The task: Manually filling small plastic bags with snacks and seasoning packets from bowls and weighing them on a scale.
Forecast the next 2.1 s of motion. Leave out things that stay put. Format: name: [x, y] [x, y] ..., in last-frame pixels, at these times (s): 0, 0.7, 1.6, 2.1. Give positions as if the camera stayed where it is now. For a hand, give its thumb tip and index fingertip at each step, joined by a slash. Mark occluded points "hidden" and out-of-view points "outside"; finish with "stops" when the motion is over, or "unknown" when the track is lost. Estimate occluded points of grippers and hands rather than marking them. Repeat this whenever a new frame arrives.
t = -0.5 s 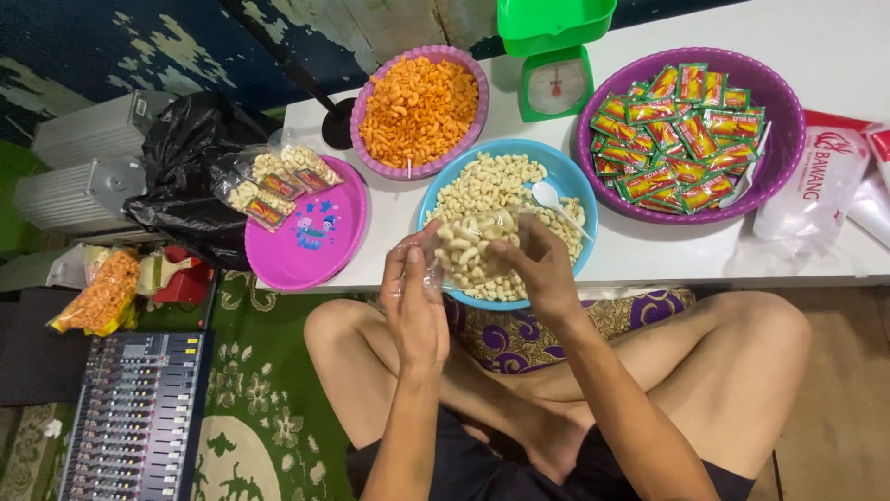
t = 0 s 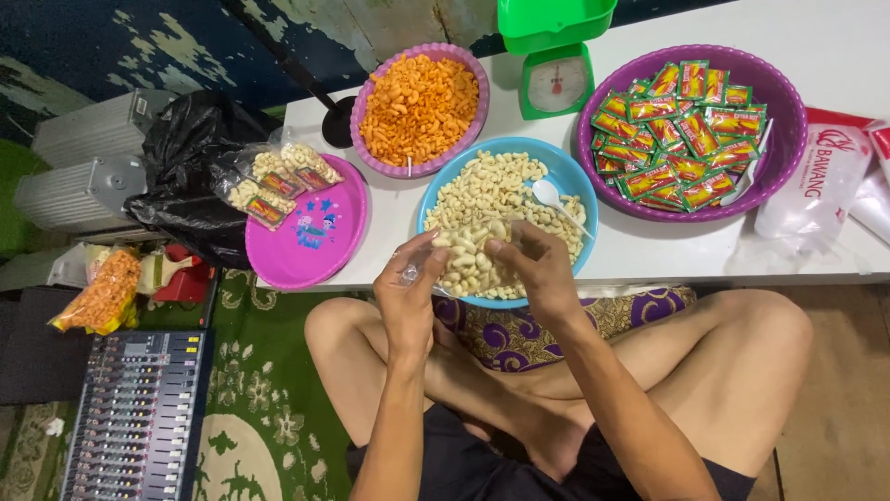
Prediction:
right hand: [488, 240]/[498, 258] [490, 238]/[484, 225] [497, 257]/[503, 242] [498, 257]/[499, 215]

